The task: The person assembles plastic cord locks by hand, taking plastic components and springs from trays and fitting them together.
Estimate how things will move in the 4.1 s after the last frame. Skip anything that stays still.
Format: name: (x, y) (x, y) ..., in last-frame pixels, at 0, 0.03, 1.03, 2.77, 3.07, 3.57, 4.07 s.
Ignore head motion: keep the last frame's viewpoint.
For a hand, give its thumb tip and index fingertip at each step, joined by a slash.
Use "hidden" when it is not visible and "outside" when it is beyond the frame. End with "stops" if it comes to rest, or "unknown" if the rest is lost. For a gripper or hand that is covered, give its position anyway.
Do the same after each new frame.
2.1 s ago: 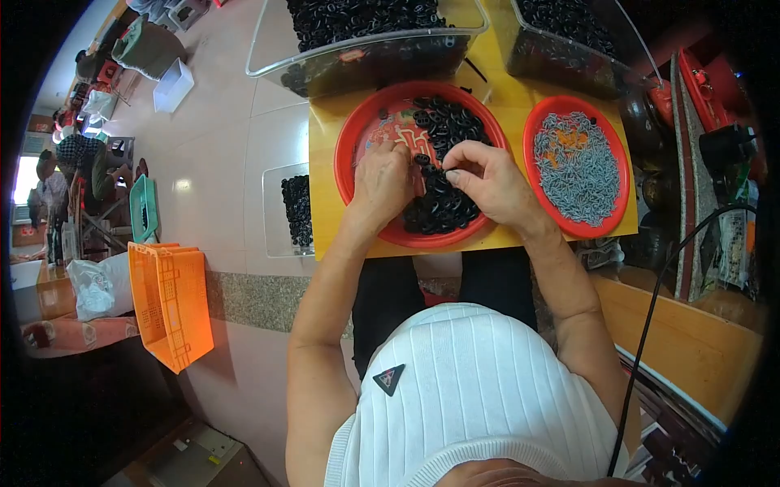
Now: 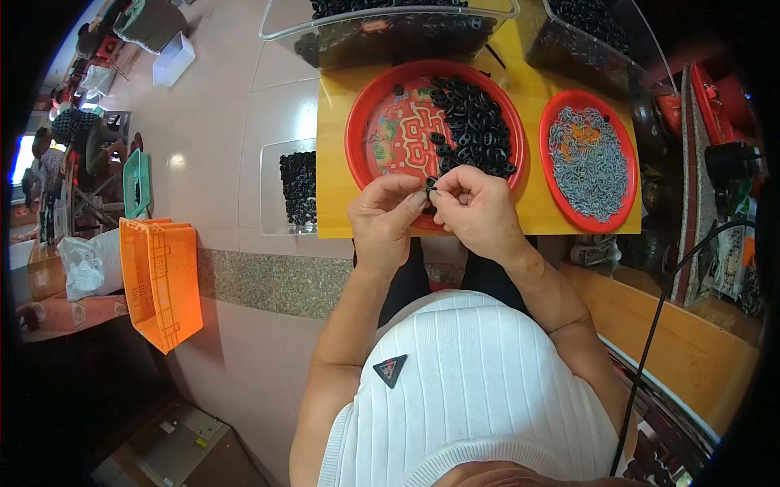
black plastic cord lock plunger: (431, 184) (431, 184) (476, 175) (436, 181) (442, 184) (434, 199) (431, 203)
left hand: (421, 196)/(415, 180) (421, 196)/(416, 181) (425, 143)/(436, 126) (433, 206)/(428, 185) (410, 208)/(409, 185) (419, 216)/(415, 191) (429, 220)/(424, 197)
right hand: (435, 193)/(438, 192) (435, 193)/(438, 192) (478, 176)/(477, 177) (447, 179)/(441, 178) (455, 179)/(449, 179) (440, 198)/(441, 200) (436, 202)/(437, 203)

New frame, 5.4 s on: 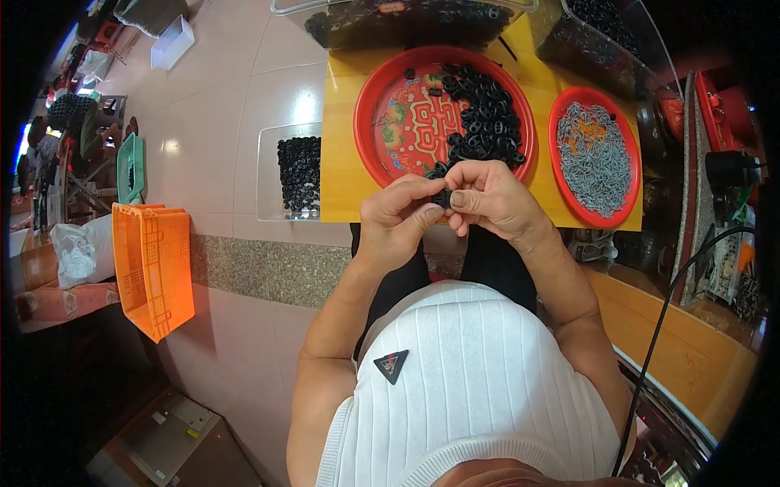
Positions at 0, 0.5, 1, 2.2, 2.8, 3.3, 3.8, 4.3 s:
left hand: (439, 209)/(442, 184) (438, 199)/(437, 174) (347, 267)/(337, 234) (389, 166)/(396, 157) (388, 155)/(388, 153) (385, 158)/(389, 151) (433, 172)/(442, 161) (420, 174)/(421, 170)
right hand: (455, 193)/(449, 191) (453, 185)/(445, 185) (607, 50)/(592, 45) (481, 122)/(483, 122) (492, 165)/(490, 171) (475, 176)/(476, 177) (458, 152)/(453, 151) (455, 165)/(444, 162)

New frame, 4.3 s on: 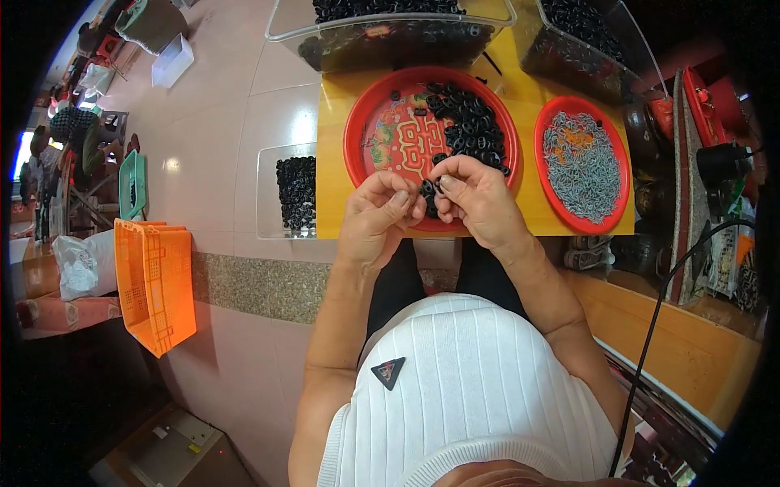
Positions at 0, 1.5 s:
right hand: (440, 181)/(430, 179) (434, 198)/(431, 192)

